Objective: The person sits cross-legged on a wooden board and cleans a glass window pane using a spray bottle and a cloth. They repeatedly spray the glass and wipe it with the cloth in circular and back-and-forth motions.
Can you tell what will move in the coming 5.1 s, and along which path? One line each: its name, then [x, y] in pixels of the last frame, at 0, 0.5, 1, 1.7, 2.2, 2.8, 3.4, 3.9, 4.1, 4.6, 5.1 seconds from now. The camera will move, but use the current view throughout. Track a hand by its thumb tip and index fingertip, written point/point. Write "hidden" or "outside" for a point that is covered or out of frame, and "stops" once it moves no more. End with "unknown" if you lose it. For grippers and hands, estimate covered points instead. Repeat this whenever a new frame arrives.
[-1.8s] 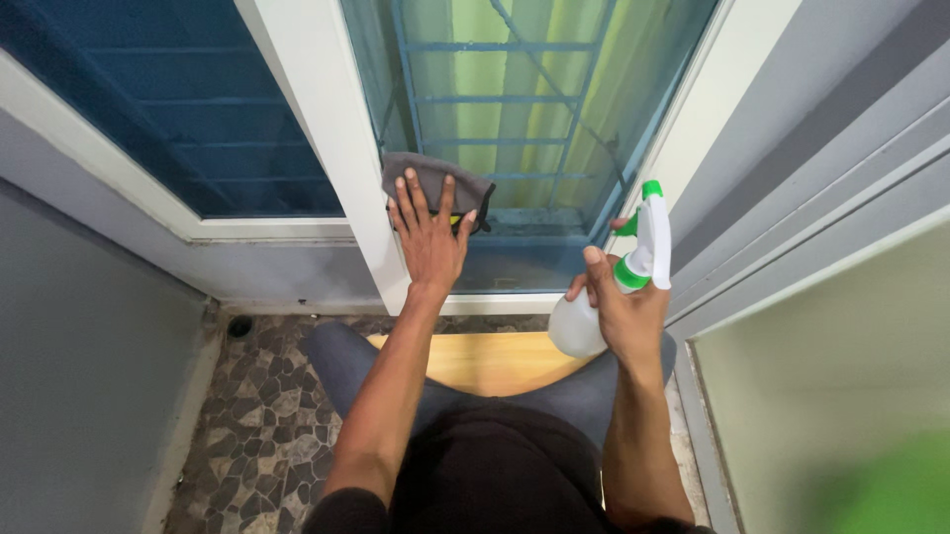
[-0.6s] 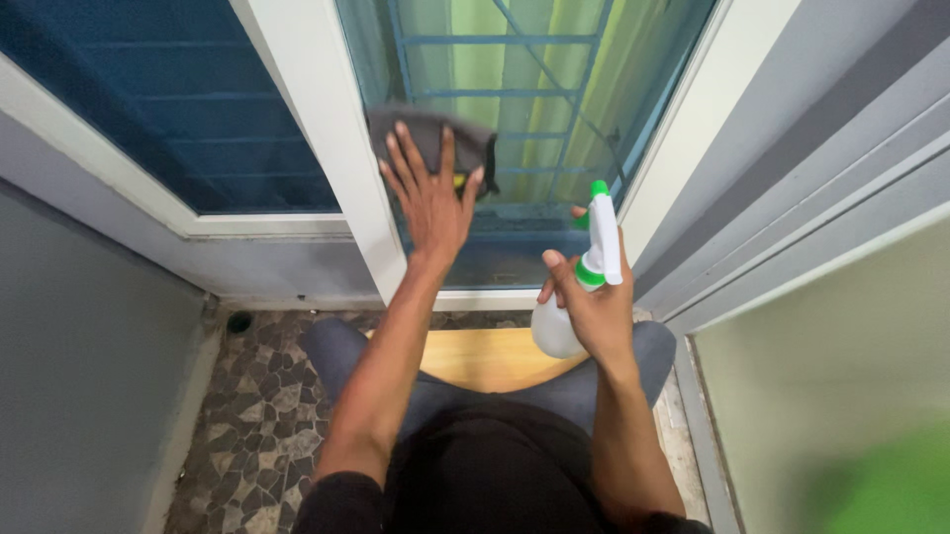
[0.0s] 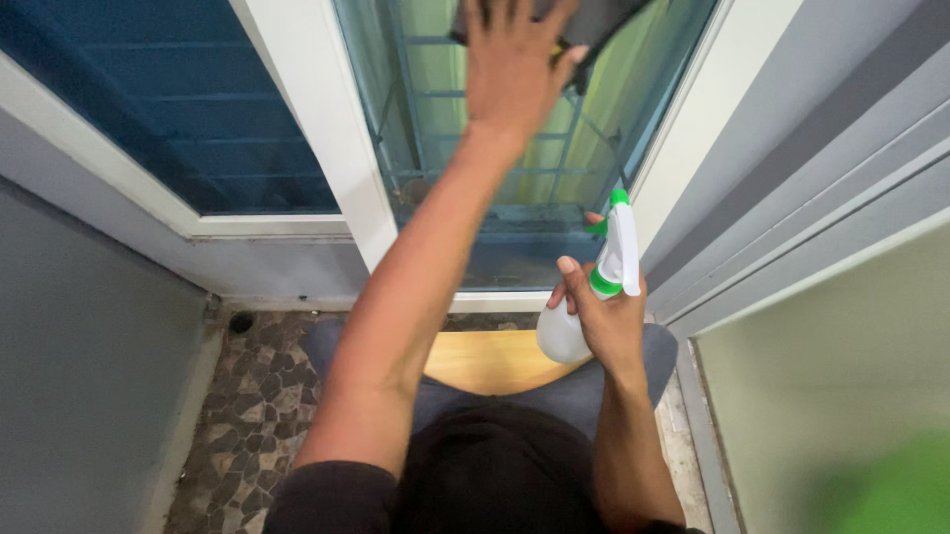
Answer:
gray cleaning cloth: [552, 27] [638, 53] [609, 156] [621, 121] [630, 92] [609, 128] [645, 40] [612, 88] [595, 136] [669, 24] [583, 54]
white spray bottle with green nozzle: [591, 291] [611, 293] [614, 297] [611, 295] [621, 272] [636, 220] [636, 208] [618, 219] [611, 223] [651, 187] [675, 166]
left hand: [578, 51]/outside [620, 109]/[689, 37] [575, 181]/[642, 162] unknown
right hand: [562, 257]/[590, 216] [586, 259]/[618, 216] [587, 263]/[618, 219] [586, 259]/[617, 219] [598, 234]/[628, 194] [614, 183]/[639, 146] [617, 168]/[654, 123] [598, 186]/[631, 142] [589, 191]/[615, 160] [626, 150]/[661, 103] [665, 144]/[682, 84]

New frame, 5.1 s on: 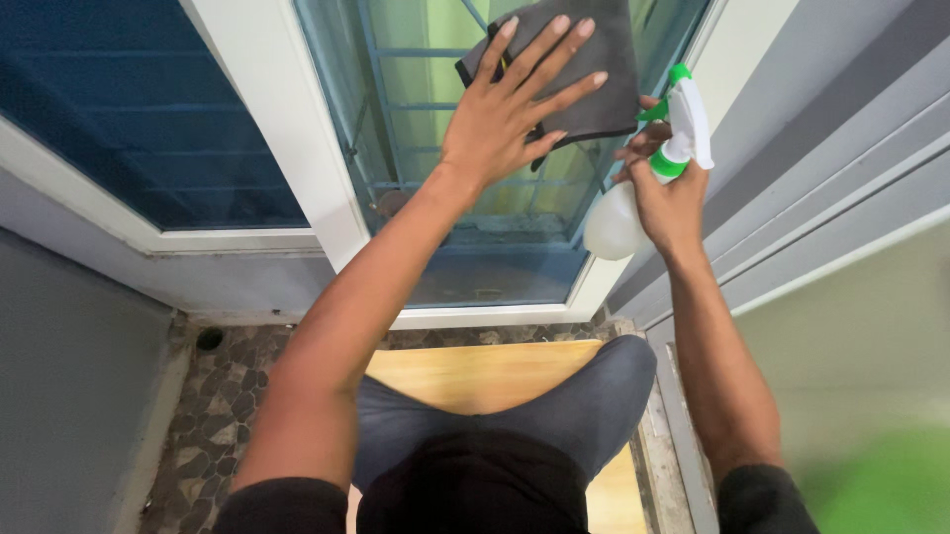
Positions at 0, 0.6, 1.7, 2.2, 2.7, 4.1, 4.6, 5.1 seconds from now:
gray cleaning cloth: [555, 71] [604, 58] [533, 53] [400, 51] [453, 48] [423, 71] [405, 73] [563, 67]
white spray bottle with green nozzle: [647, 178] [672, 153] stops
left hand: [562, 132]/[602, 76] [584, 128]/[654, 30] [567, 116]/[594, 42] [456, 98]/[442, 20] [499, 80]/[496, 7] [471, 123]/[485, 63] [458, 130]/[471, 71] [583, 123]/[626, 61]
right hand: [637, 157]/[651, 99] [666, 128]/[668, 107] [661, 125]/[663, 121] [661, 127]/[662, 121] [663, 127]/[661, 118] stops

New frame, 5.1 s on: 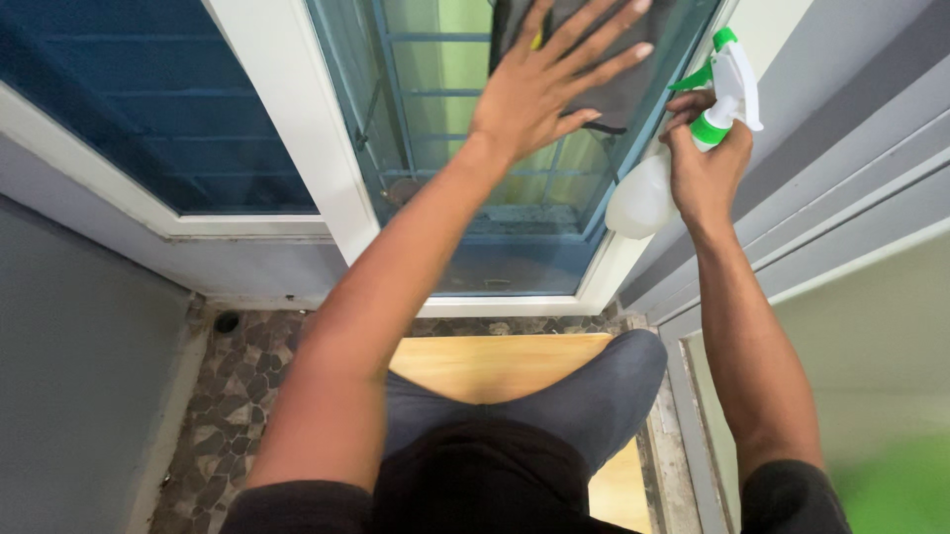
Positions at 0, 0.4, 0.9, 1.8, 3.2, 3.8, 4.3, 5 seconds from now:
gray cleaning cloth: [576, 56] [628, 59] [502, 89] [499, 103] [425, 142] [443, 161] [559, 161] [541, 169]
white spray bottle with green nozzle: [681, 148] [680, 149] [679, 156] [680, 157] [677, 157] [659, 166] [668, 171] [666, 170]
left hand: [595, 115]/[640, 51] [630, 115]/[690, 50] [524, 149]/[559, 90] [522, 160]/[557, 107] [467, 191]/[489, 142] [477, 203]/[498, 159] [565, 205]/[613, 162] [551, 211]/[591, 168]
right hand: [680, 126]/[675, 109] [678, 125]/[677, 113] [678, 129]/[678, 116] [679, 127]/[680, 116] [673, 130]/[674, 125] [655, 142]/[657, 134] [659, 150]/[662, 133] [659, 148]/[661, 134]

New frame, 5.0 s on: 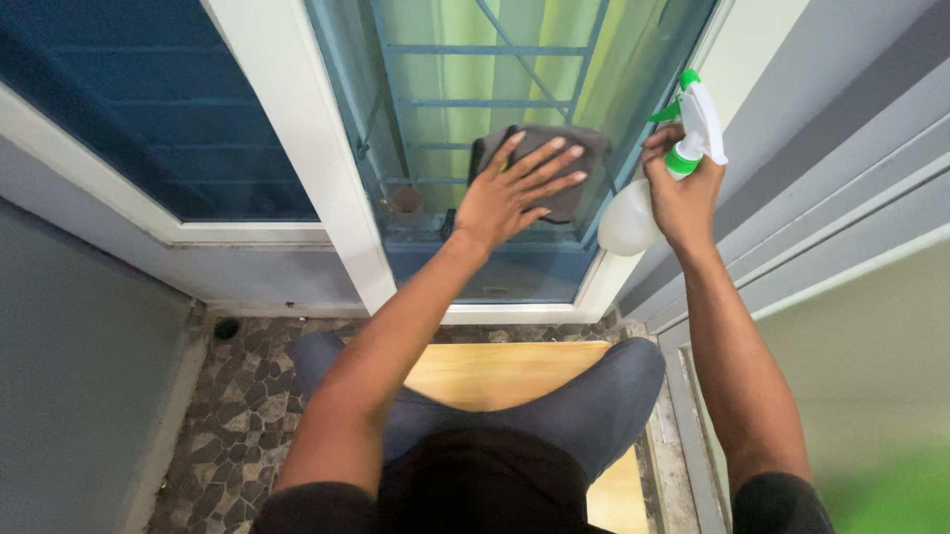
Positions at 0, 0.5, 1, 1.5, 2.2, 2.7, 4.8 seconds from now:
gray cleaning cloth: [537, 174] [432, 194] [401, 199] [504, 193] [581, 182] [592, 114] [377, 35]
left hand: [547, 215]/[587, 173] [462, 229]/[484, 193] [435, 237]/[454, 199] [515, 234]/[550, 197] [571, 227]/[623, 193] [583, 173]/[648, 125] [460, 9]/outside

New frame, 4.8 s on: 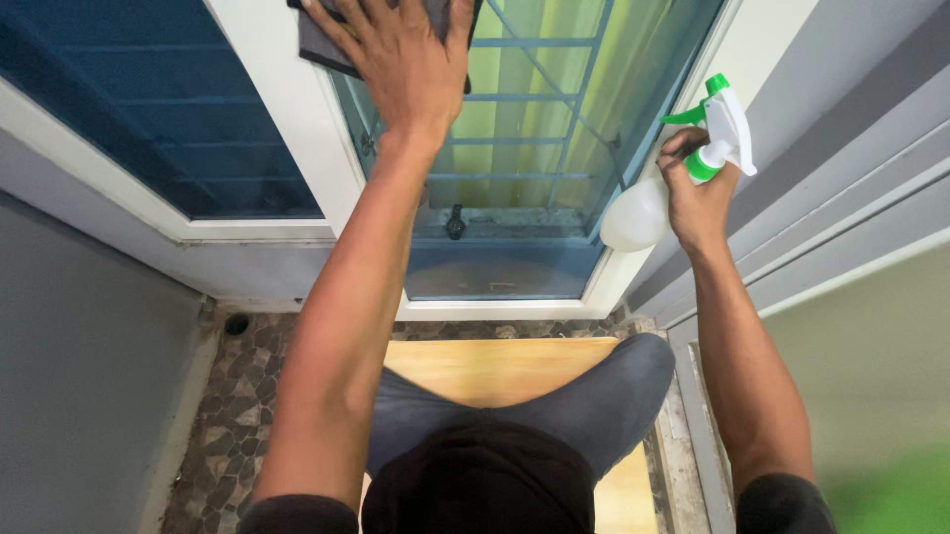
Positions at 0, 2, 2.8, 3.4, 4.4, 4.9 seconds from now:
gray cleaning cloth: [386, 30] [382, 30] [518, 25] [625, 20] [416, 73] [545, 49]
left hand: [470, 3]/outside [450, 28]/outside unknown

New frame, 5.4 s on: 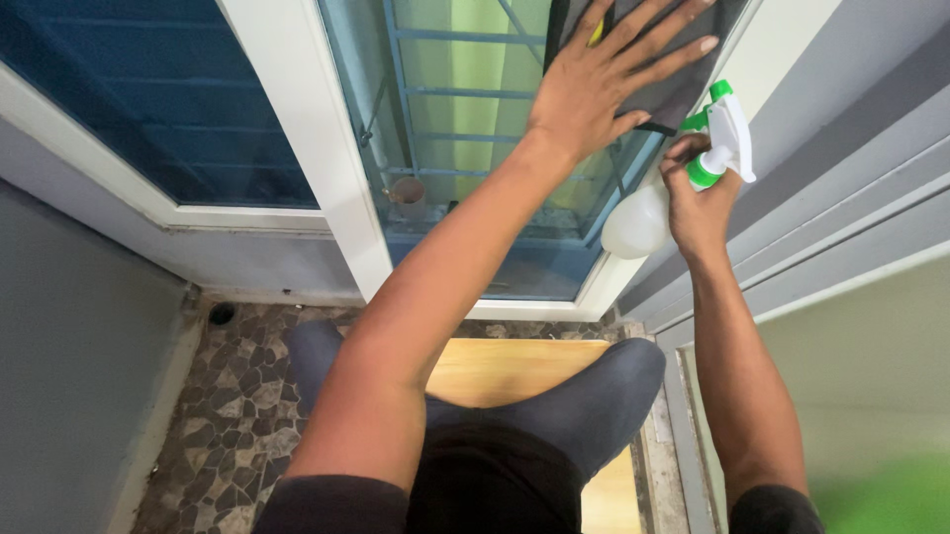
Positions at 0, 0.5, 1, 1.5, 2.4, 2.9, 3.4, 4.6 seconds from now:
gray cleaning cloth: [638, 56] [507, 53] [395, 77] [536, 80] [578, 86] [412, 109] [422, 100] [612, 100]
left hand: [645, 115]/[711, 40] [549, 112]/[570, 38] [450, 139]/[453, 76] [551, 149]/[595, 80] [588, 152]/[633, 82] [475, 157]/[457, 92] [480, 156]/[483, 96] [608, 162]/[668, 101]

